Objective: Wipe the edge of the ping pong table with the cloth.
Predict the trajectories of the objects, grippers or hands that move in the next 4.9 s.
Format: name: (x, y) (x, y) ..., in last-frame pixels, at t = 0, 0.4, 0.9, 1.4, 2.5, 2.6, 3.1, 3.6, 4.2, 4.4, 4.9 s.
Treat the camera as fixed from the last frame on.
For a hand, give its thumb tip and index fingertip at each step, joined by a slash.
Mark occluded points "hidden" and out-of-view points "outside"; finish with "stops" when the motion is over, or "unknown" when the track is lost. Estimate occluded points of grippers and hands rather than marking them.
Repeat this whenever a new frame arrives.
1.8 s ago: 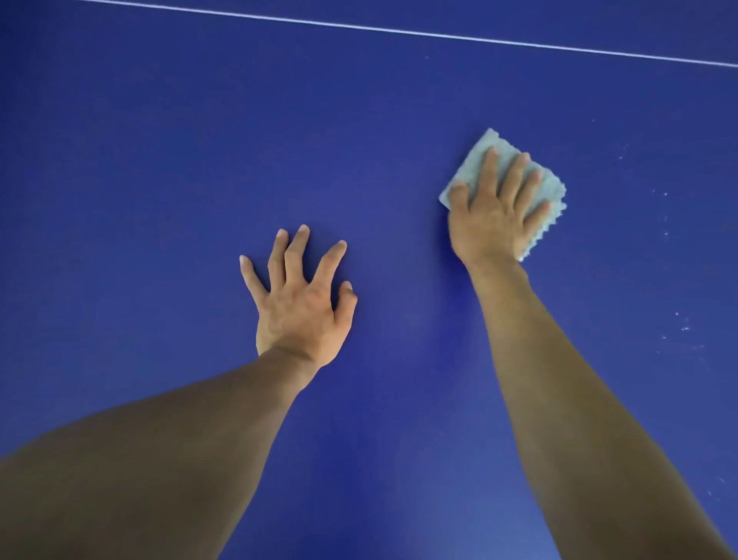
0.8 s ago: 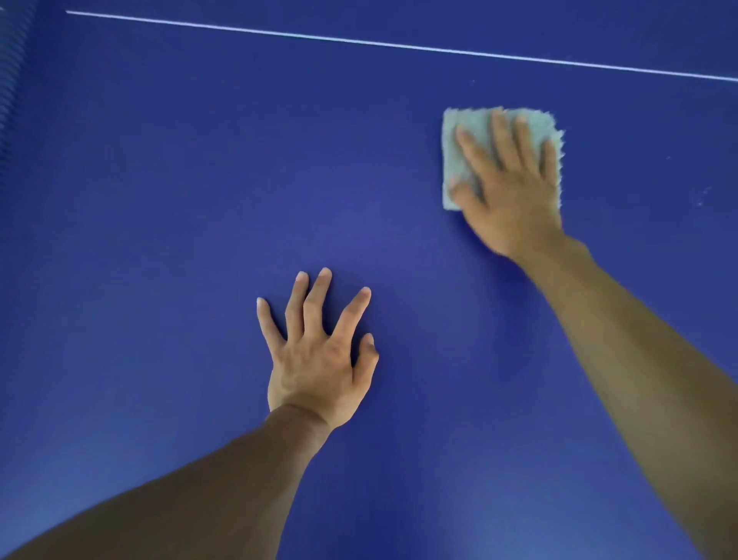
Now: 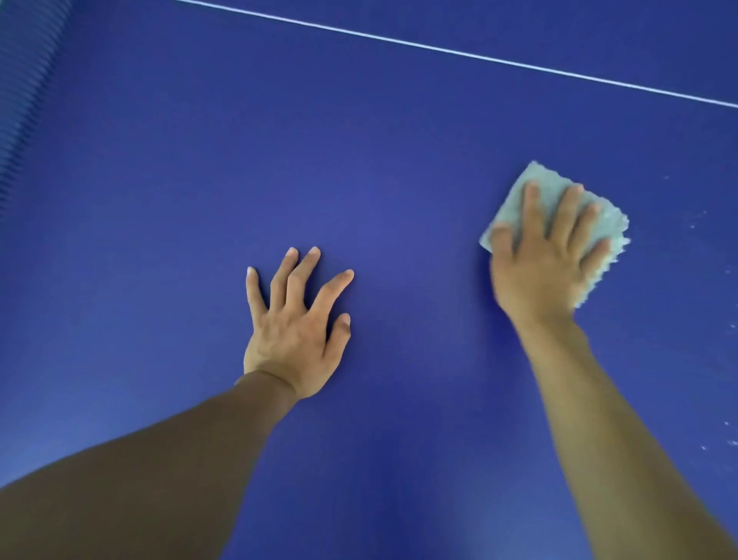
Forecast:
light grey cleaning cloth: (555, 231) (459, 441) outside outside (735, 456) (680, 403) (656, 368) (737, 395) outside (688, 228) (731, 173)
left hand: (340, 313)/(340, 273) (339, 315)/(335, 268) (405, 480)/(415, 434) (435, 525)/(440, 474) (484, 418)/(468, 370) (485, 418)/(468, 370) (482, 418)/(469, 368) (484, 417)/(466, 371) (535, 299)/(529, 253) stops
right hand: (509, 226)/(538, 187) (419, 467)/(419, 411) outside/(485, 540) outside/(668, 541) (680, 439)/(719, 399) (625, 398)/(662, 353) (601, 369)/(625, 318) (681, 394)/(697, 343) (686, 301)/(722, 264) (638, 220)/(674, 183) (688, 155)/(730, 130)

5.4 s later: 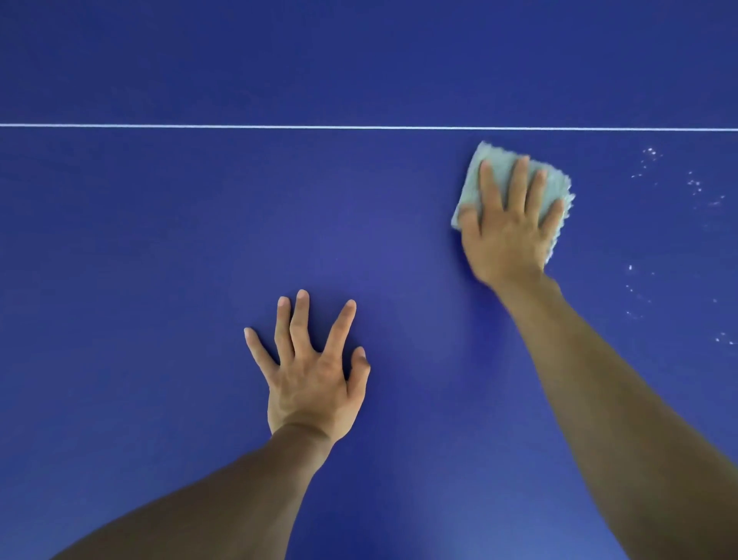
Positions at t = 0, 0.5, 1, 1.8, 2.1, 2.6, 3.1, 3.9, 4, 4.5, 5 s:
light grey cleaning cloth: (512, 203) (504, 389) (508, 323) outside outside outside outside outside outside outside outside
left hand: (353, 348)/(341, 303) (354, 349)/(339, 305) (356, 351)/(340, 306) outside/(484, 552) outside/(487, 548) outside/(486, 545) outside/(488, 549) outside outside outside/(602, 534) outside/(593, 529)
right hand: (474, 208)/(493, 170) (461, 405)/(475, 357) (467, 333)/(484, 285) outside outside outside outside outside outside outside outside

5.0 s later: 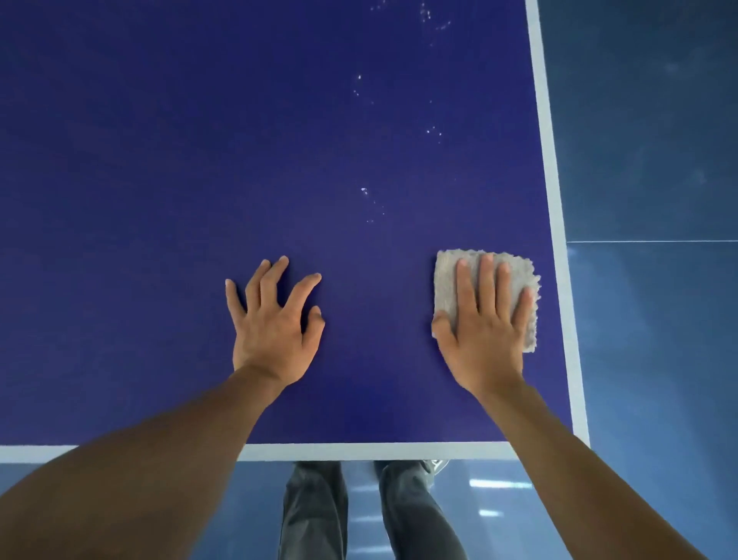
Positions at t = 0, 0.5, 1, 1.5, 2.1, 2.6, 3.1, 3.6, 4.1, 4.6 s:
light grey cleaning cloth: (485, 299) (415, 275) (388, 233) (389, 193) (395, 163) (363, 128) (368, 164) (344, 180) (278, 126) (325, 70)
left hand: (310, 309)/(308, 279) (311, 297)/(303, 275) (302, 175)/(295, 149) (292, 153)/(295, 134) (295, 160)/(295, 137) (294, 153)/(296, 139) (294, 154)/(296, 140) (258, 142)/(251, 108) (229, 154)/(218, 129) (229, 153)/(232, 129)
right hand: (443, 315)/(465, 269) (379, 299)/(392, 252) (351, 255)/(364, 210) (352, 206)/(366, 173) (356, 177)/(373, 145) (329, 145)/(342, 111) (338, 194)/(340, 148) (315, 208)/(314, 168) (248, 150)/(250, 115) (289, 90)/(298, 47)

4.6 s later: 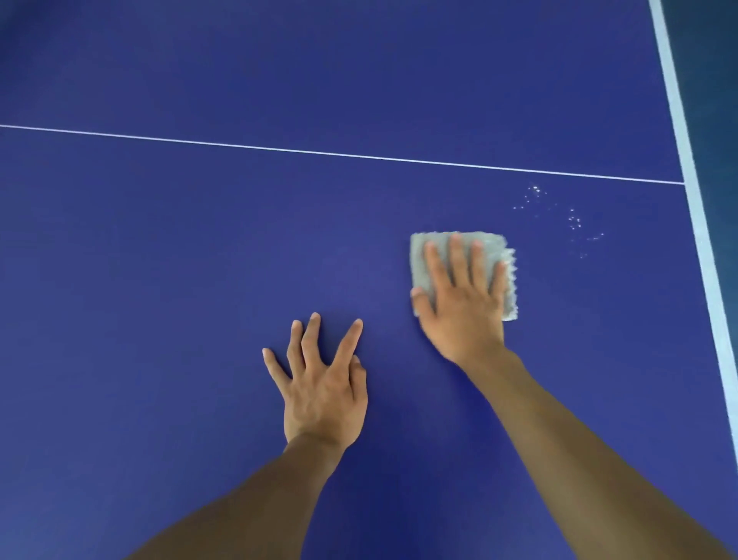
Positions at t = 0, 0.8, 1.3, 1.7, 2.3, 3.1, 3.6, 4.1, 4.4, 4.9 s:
light grey cleaning cloth: (464, 276) (555, 375) (525, 249) (548, 185) (549, 200) (606, 314) (592, 411) outside outside outside
left hand: (349, 359)/(352, 323) (398, 328)/(397, 290) (442, 302)/(428, 268) (443, 301)/(428, 269) (444, 300)/(428, 269) (442, 302)/(428, 268) (444, 303)/(429, 270) (553, 475)/(552, 438) outside outside
right hand: (420, 290)/(435, 246) (515, 386)/(518, 342) (498, 255)/(507, 219) (520, 178)/(533, 157) (517, 197)/(531, 169) (571, 318)/(581, 283) (549, 411)/(564, 369) outside outside outside

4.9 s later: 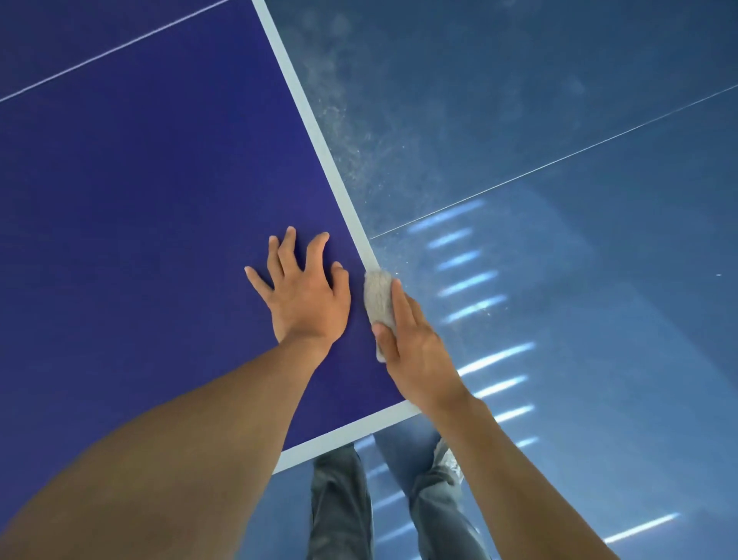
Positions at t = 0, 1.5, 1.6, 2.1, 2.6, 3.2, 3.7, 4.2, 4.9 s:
light grey cleaning cloth: (383, 313) (367, 250) (362, 238) (342, 185) (292, 79) (263, 7) outside (262, 6) outside
left hand: (330, 265)/(320, 239) (320, 179)/(312, 159) (318, 173)/(310, 157) (288, 128)/(285, 117) (258, 80)/(258, 70) (261, 83)/(258, 73) (258, 69)/(252, 62) outside outside
right hand: (378, 321)/(397, 279) (356, 257)/(372, 225) (351, 240)/(364, 215) (330, 191)/(346, 164) (284, 83)/(300, 76) (252, 6)/(268, 2) outside (246, 4)/(259, 3) outside

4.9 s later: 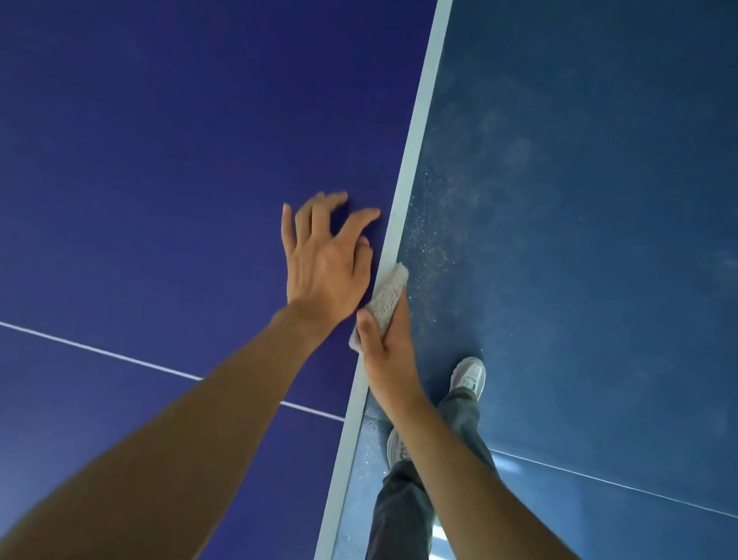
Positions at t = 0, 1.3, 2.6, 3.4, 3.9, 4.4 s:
light grey cleaning cloth: (382, 305) (432, 88) outside outside outside outside
left hand: (353, 237)/(365, 212) (377, 135)/(386, 114) outside outside outside outside
right hand: (361, 311)/(392, 275) (415, 83)/(436, 70) outside outside outside outside

